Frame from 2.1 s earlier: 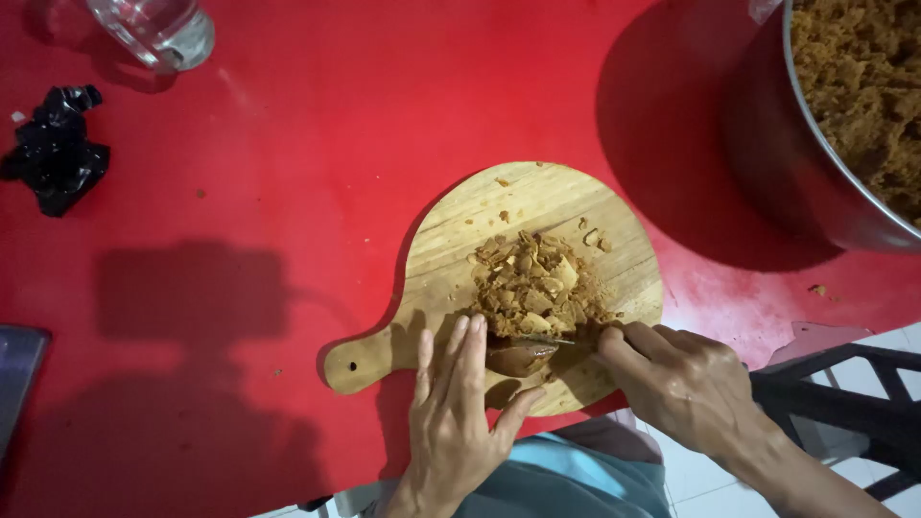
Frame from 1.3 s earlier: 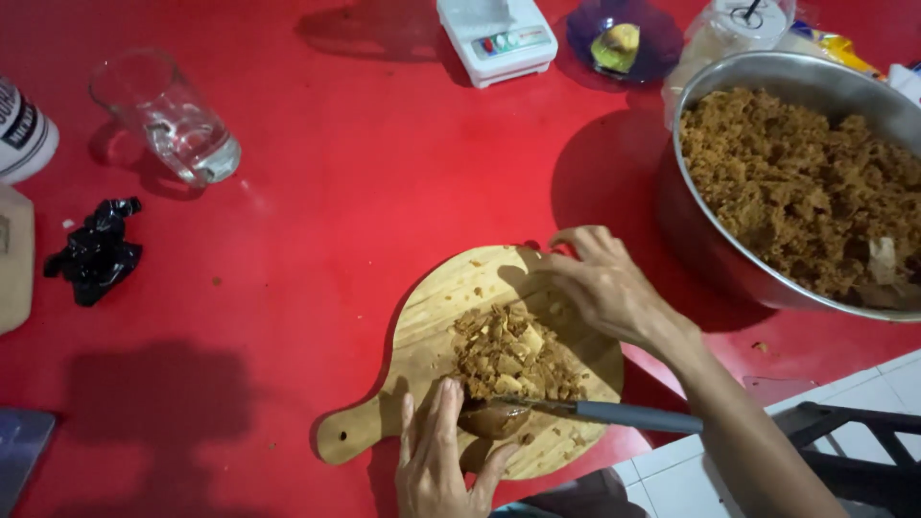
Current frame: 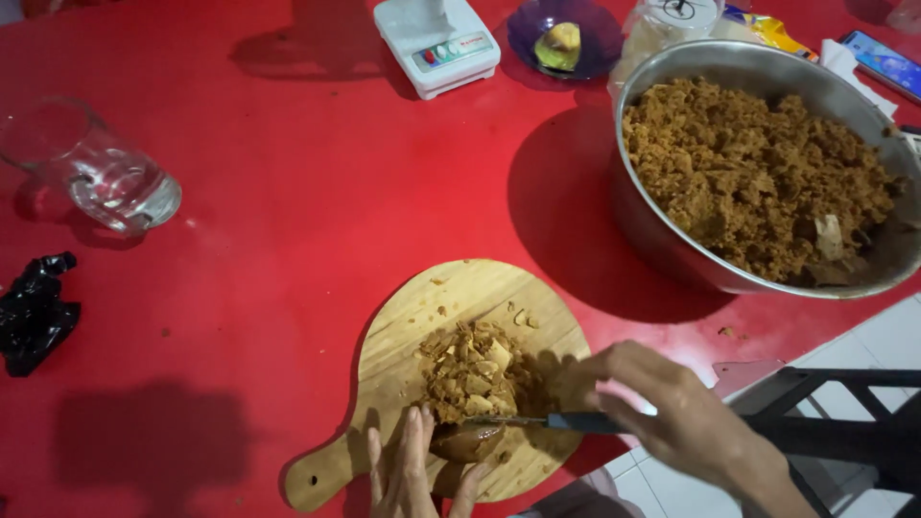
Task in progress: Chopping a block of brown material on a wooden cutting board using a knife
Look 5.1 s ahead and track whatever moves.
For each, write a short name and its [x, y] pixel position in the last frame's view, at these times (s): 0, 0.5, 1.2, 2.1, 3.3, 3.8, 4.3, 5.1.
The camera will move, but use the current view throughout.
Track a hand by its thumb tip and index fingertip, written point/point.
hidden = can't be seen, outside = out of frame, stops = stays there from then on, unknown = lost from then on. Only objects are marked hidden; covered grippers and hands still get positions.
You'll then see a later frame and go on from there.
knife with gray handle: [555, 422] [555, 423] [550, 426] [536, 413] [549, 425] [552, 432] [546, 429] [550, 437]
left hand: [477, 463]/[411, 417] [482, 455]/[412, 416] [485, 458]/[445, 432] [487, 454]/[443, 433] [501, 461]/[441, 407] [492, 471]/[437, 420] [499, 468]/[433, 402] [488, 472]/[431, 417]
right hand: [595, 397]/[573, 382] [567, 432]/[554, 410] [555, 436]/[552, 414] [555, 430]/[551, 407] [584, 429]/[584, 439] [570, 444]/[580, 438] [584, 431]/[575, 439] [571, 443]/[579, 449]

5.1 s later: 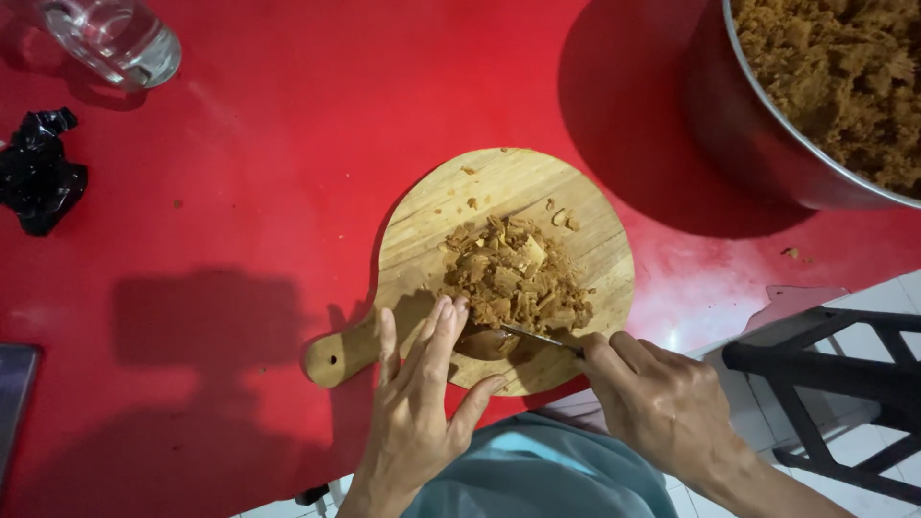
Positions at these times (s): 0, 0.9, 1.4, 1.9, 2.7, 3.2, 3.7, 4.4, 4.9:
brown block of palm sugar: [486, 342] [488, 343] [484, 344] [488, 343] [488, 345] [484, 346] [490, 346] [477, 348] [463, 333]
left hand: [504, 375]/[450, 316] [500, 373]/[457, 313] [498, 370]/[445, 319] [506, 370]/[446, 313] [501, 366]/[454, 317] [494, 372]/[442, 334] [506, 371]/[448, 325] [494, 365]/[426, 316] [470, 353]/[438, 311]
right hand: [593, 357]/[601, 363] [599, 348]/[601, 354] [600, 357]/[597, 365] [608, 358]/[595, 364] [596, 352]/[584, 337] [609, 352]/[595, 353] [607, 351]/[596, 356] [737, 296]/[817, 231] outside

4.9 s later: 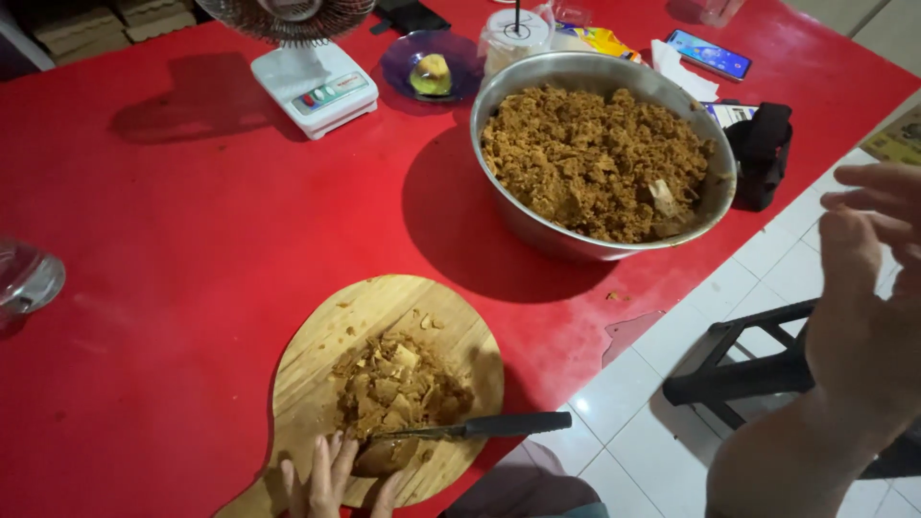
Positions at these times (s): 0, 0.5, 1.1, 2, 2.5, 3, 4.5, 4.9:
left hand: [395, 475]/[352, 442] [401, 478]/[321, 447] [405, 481]/[343, 446] [370, 472]/[350, 444] [397, 482]/[355, 444] [407, 476]/[356, 443] [397, 467]/[401, 467] [406, 466]/[335, 444]

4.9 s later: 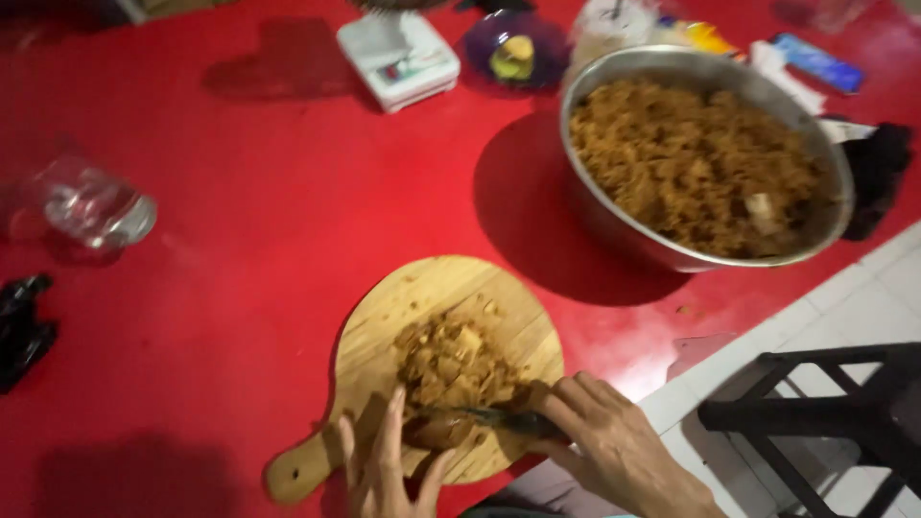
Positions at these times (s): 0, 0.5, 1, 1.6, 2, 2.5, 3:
knife with gray handle: [509, 419] [509, 423] [513, 419] [506, 417] [506, 411] [502, 396] [508, 412]
left hand: [451, 444]/[390, 411] [449, 447]/[400, 399] [451, 448]/[420, 418] [450, 448]/[406, 418] [457, 446]/[428, 415] [453, 446]/[437, 410] [451, 450]/[410, 421]
right hand: [527, 437]/[533, 405] [529, 434]/[546, 417] [529, 429]/[531, 402] [520, 427]/[521, 405] [534, 420]/[543, 422] [527, 417]/[542, 418] [523, 421]/[524, 413]

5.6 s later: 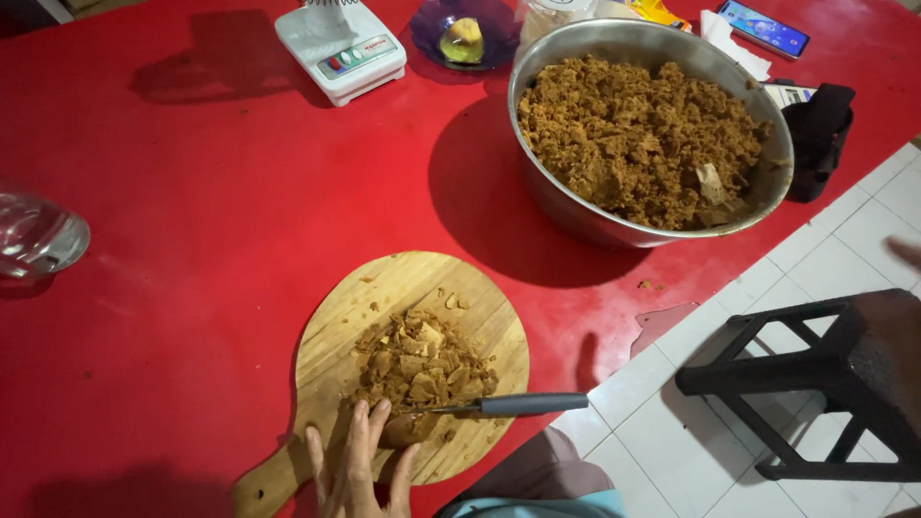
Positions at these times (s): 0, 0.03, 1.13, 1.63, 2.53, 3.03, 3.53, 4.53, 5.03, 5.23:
left hand: [414, 441]/[359, 416] [414, 440]/[359, 415] [414, 440]/[355, 415] [423, 436]/[371, 401] [434, 450]/[380, 428] [433, 450]/[369, 425] [445, 451]/[359, 408] [440, 450]/[358, 403] [420, 450]/[349, 420] [430, 449]/[354, 415]

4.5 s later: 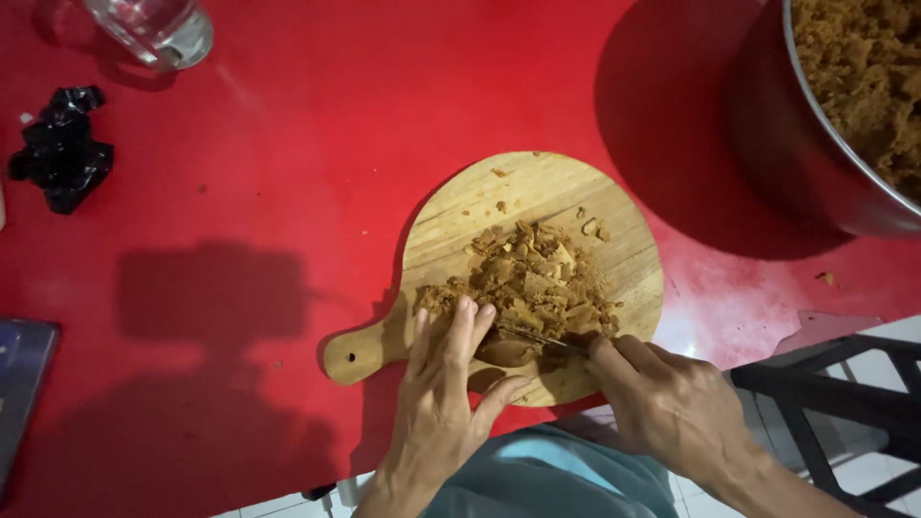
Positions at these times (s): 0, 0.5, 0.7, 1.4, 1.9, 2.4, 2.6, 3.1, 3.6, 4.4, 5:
knife with gray handle: [578, 348] [575, 360] [577, 356] [572, 359] [568, 353] [560, 343] [554, 331] [566, 346] [570, 356] [571, 355] [563, 353]
left hand: [528, 378]/[466, 308] [510, 372]/[459, 325] [516, 373]/[461, 319] [509, 371]/[459, 325] [512, 364]/[466, 314] [504, 362]/[481, 337] [502, 361]/[479, 335] [510, 370]/[470, 353] [511, 371]/[473, 342] [520, 377]/[473, 339] [518, 374]/[462, 313]
right hand: [621, 371]/[602, 363] [622, 371]/[600, 370] [625, 374]/[599, 369] [620, 376]/[602, 377] [616, 374]/[598, 372] [620, 368]/[594, 363] [603, 348]/[590, 348] [607, 355]/[608, 365] [609, 363]/[598, 364] [612, 364]/[596, 361] [612, 371]/[596, 376]

